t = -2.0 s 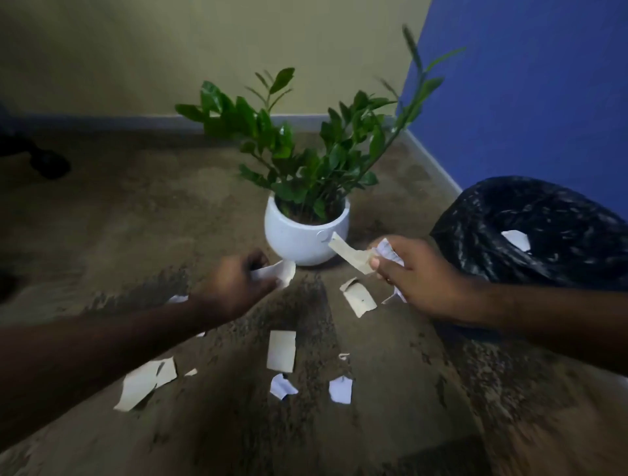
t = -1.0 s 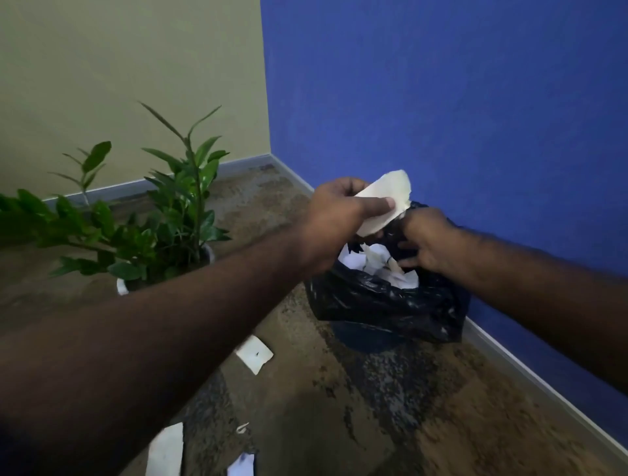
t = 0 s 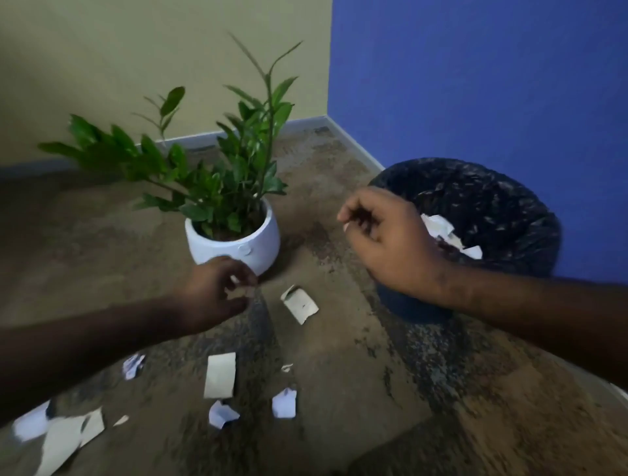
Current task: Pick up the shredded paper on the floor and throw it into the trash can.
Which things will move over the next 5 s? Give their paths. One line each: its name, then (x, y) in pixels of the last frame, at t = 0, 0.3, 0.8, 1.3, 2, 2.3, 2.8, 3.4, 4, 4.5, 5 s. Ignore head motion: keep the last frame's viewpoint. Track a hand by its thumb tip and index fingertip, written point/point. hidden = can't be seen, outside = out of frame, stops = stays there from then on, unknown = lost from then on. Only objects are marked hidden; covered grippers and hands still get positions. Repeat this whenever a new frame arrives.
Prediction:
rectangular cream paper piece: (220, 375) (220, 375) (226, 383) (233, 392) (224, 399) (216, 396) (237, 352) (280, 301) (469, 185) hidden hidden
creased white paper scrap: (222, 414) (222, 414) (226, 388) (226, 380) (223, 382) (215, 378) (232, 337) (275, 286) (452, 158) hidden hidden
small white paper piece: (285, 403) (285, 403) (285, 403) (282, 387) (296, 319) (288, 318) (288, 240) hidden hidden hidden hidden
cream paper piece with curled end: (299, 304) (299, 304) (299, 304) (299, 304) (291, 300) (283, 300) (283, 212) hidden hidden hidden hidden
left hand: (245, 304)/(254, 282) (226, 415)/(239, 337) (234, 400)/(245, 353) (232, 380)/(230, 371) (226, 382)/(220, 379) (219, 377)/(220, 372) (237, 339)/(235, 337) (279, 291)/(274, 291) (444, 154)/(460, 163) (406, 193)/(415, 191) (208, 278)/(219, 275)
right hand: (351, 223)/(344, 222) (305, 330)/(291, 304) (282, 411)/(289, 373) (279, 386)/(297, 380) (294, 311)/(303, 304) (286, 319)/(292, 313) (292, 237)/(290, 228) (463, 209)/(457, 188) (452, 161)/(433, 164) (462, 186)/(459, 184) (287, 231)/(283, 236)

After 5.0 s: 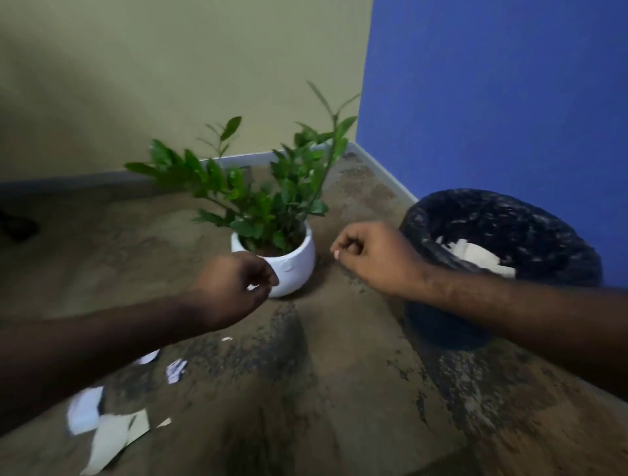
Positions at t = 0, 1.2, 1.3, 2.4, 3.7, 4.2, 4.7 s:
square white paper scrap: (84, 410) (122, 369) (127, 356) hidden hidden hidden hidden
curved white paper scrap: (147, 357) (140, 353) (140, 351) (167, 354) (337, 258) (489, 203) hidden
crumpled printed paper scrap: (176, 370) (176, 370) (173, 375) (235, 342) (469, 201) hidden hidden
left hand: (264, 290)/(275, 288) (127, 374)/(124, 361) (132, 361)/(123, 361) (157, 356)/(162, 351) (331, 261)/(333, 261) (485, 219)/(485, 213) (441, 217)/(442, 207)
right hand: (339, 251)/(336, 256) (181, 373)/(170, 368) (178, 377)/(160, 368) (238, 341)/(237, 341) (470, 198)/(469, 200) (502, 219)/(492, 220) (496, 235)/(482, 222)

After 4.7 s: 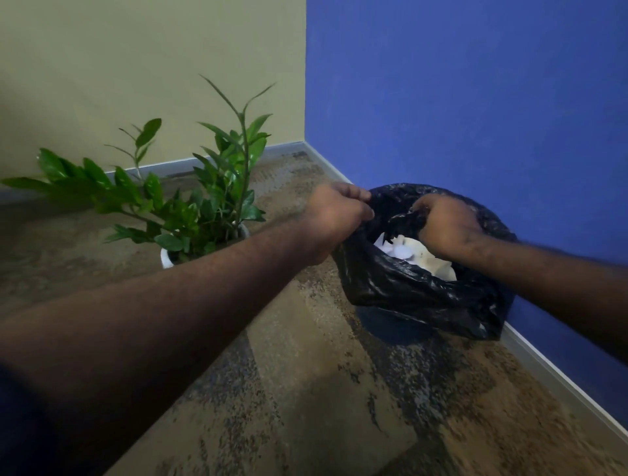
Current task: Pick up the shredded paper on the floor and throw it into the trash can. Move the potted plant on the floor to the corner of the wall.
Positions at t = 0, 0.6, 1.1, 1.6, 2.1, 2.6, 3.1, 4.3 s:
large torn cream paper piece: outside outside outside outside (41, 455) (153, 343) (319, 236) hidden
tiny triangular paper scrap: (86, 475) (86, 475) (86, 475) (86, 475) (92, 473) hidden hidden (394, 206)
left hand: (367, 216)/(369, 205) (212, 289)/(215, 282) outside/(38, 448) outside/(40, 459) (20, 471)/(33, 444) (148, 353)/(153, 342) (317, 243)/(314, 233) (368, 238)/(358, 196)
right hand: (428, 228)/(414, 217) (275, 236)/(286, 242) (136, 394)/(138, 394) (88, 453)/(75, 454) (95, 458)/(99, 463) (161, 327)/(162, 327) (327, 221)/(325, 194) (393, 201)/(390, 205)

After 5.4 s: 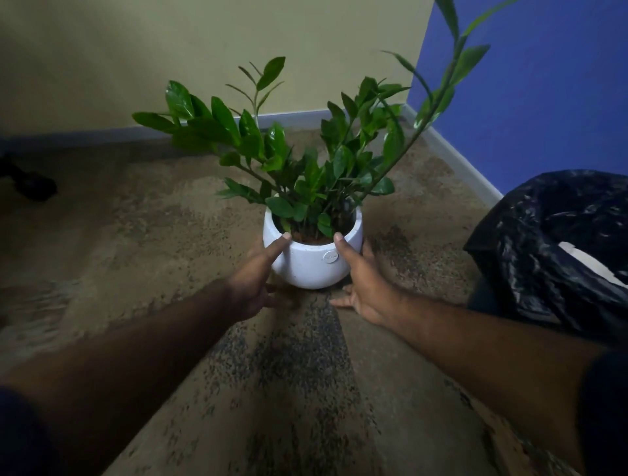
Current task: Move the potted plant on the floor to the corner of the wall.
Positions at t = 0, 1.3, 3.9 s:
potted plant in white pot: (313, 232) hidden (392, 99)

